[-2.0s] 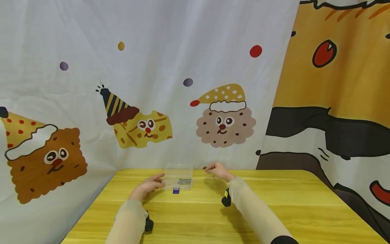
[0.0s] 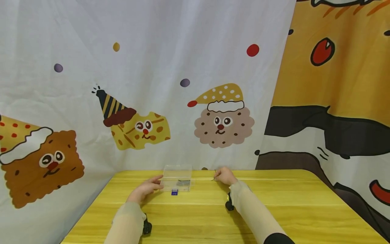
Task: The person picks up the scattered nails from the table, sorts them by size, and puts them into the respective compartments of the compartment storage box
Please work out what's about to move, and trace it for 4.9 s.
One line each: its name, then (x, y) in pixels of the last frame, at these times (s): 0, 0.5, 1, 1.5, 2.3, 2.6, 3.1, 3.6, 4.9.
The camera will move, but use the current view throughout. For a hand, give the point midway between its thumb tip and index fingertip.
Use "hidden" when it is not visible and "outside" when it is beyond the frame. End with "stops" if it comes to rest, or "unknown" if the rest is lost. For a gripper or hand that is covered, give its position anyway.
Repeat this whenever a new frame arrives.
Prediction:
small metal nail: (213, 179) (214, 178) (211, 172) (206, 170) (198, 174) (191, 177) (186, 179) (184, 181) hidden
right hand: (216, 180) (215, 179) (213, 173) (208, 170) (198, 175) (193, 178) (189, 181) (187, 184) (205, 171)

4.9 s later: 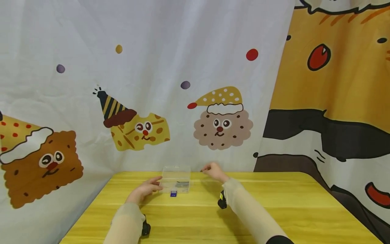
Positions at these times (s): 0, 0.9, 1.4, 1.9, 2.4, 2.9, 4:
right hand: (204, 172) (218, 172) (217, 174) (216, 174) (217, 176) (217, 175) (219, 180)

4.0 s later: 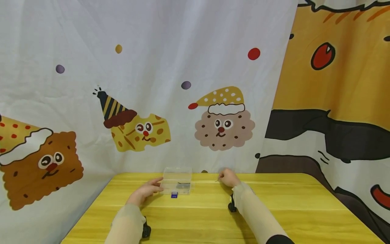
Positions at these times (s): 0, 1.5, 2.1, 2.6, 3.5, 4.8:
small metal nail: (218, 180) (211, 170) (205, 174) (197, 175) (187, 181) (185, 184)
right hand: (220, 181) (214, 171) (205, 176) (198, 178) (189, 184) (189, 184)

